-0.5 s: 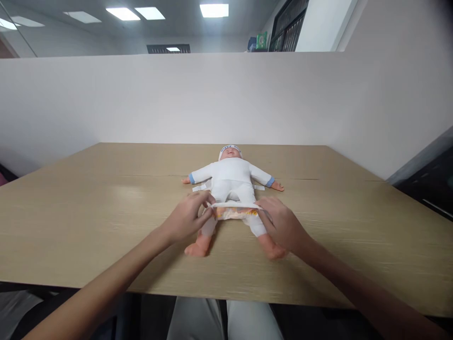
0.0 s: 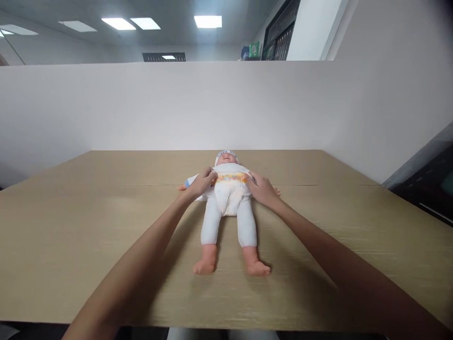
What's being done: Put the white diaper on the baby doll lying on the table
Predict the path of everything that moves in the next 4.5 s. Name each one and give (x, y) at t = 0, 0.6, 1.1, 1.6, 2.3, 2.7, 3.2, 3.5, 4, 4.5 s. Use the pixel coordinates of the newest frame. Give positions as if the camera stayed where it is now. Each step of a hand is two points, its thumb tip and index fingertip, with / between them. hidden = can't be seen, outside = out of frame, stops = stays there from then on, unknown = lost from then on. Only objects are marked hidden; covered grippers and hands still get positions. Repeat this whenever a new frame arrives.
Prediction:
white diaper: (230, 193) (227, 194) (228, 197) (228, 200) (228, 201) (228, 200) (229, 200) (229, 200) (229, 198) (223, 200)
left hand: (217, 176)/(213, 180) (216, 174)/(214, 183) (216, 175)/(214, 184) (249, 177)/(249, 178) (254, 199)/(248, 188) (252, 197)/(251, 180) (252, 197)/(250, 179) (252, 197)/(250, 180) (248, 190)/(248, 167) (197, 198)/(193, 200)
right hand: (245, 176)/(246, 183) (243, 179)/(243, 186) (255, 191)/(255, 192) (258, 197)/(264, 198) (258, 188)/(265, 198) (248, 181)/(252, 192) (244, 182)/(247, 189) (244, 184)/(245, 187) (251, 192)/(242, 187) (237, 192)/(233, 181)

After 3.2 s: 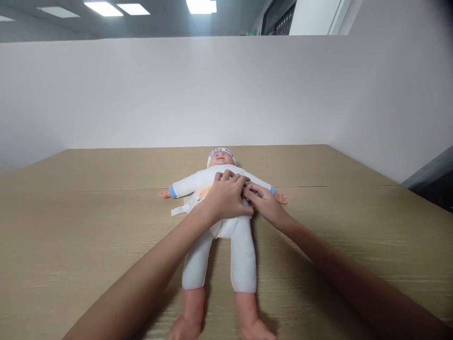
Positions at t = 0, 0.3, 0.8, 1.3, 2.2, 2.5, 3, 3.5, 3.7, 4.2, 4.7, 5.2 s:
white diaper: (222, 212) (222, 213) (221, 213) (214, 213) (213, 220) (214, 218) (213, 215) (219, 215) (219, 216) (218, 214) (222, 213) (223, 213)
left hand: (251, 208)/(249, 184) (251, 207)/(249, 185) (246, 202)/(246, 171) (182, 209)/(178, 211) (173, 201)/(167, 212) (179, 188)/(170, 200) (198, 183)/(190, 196) (202, 184)/(200, 198) (201, 192)/(199, 186) (189, 194)/(188, 189) (212, 242)/(206, 241) (215, 236)/(209, 241)
right hand: (240, 189)/(244, 197) (240, 192)/(242, 194) (250, 204)/(239, 196) (232, 204)/(227, 189) (193, 206)/(186, 216) (191, 206)/(202, 214) (208, 186)/(218, 195) (206, 188)/(218, 196) (207, 188)/(218, 196) (220, 185)/(219, 183) (239, 245)/(239, 249) (231, 247)/(230, 243)

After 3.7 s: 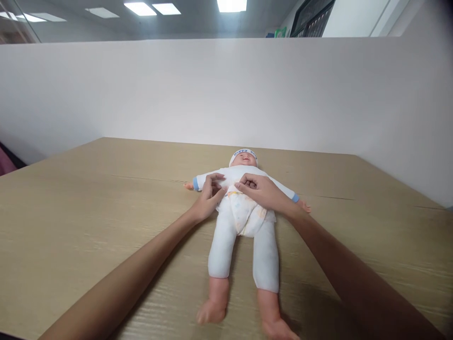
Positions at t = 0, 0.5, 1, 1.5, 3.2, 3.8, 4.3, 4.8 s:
left hand: (228, 187)/(225, 181) (218, 187)/(216, 183) (239, 235)/(232, 234) (241, 229)/(235, 233) (241, 217)/(237, 226) (246, 221)/(243, 228) (239, 216)/(233, 224) (236, 218)/(223, 209)
right hand: (235, 184)/(244, 193) (249, 183)/(248, 180) (264, 242)/(263, 246) (255, 243)/(253, 239) (259, 228)/(260, 233) (257, 229)/(261, 239) (263, 227)/(262, 229) (267, 230)/(265, 227)

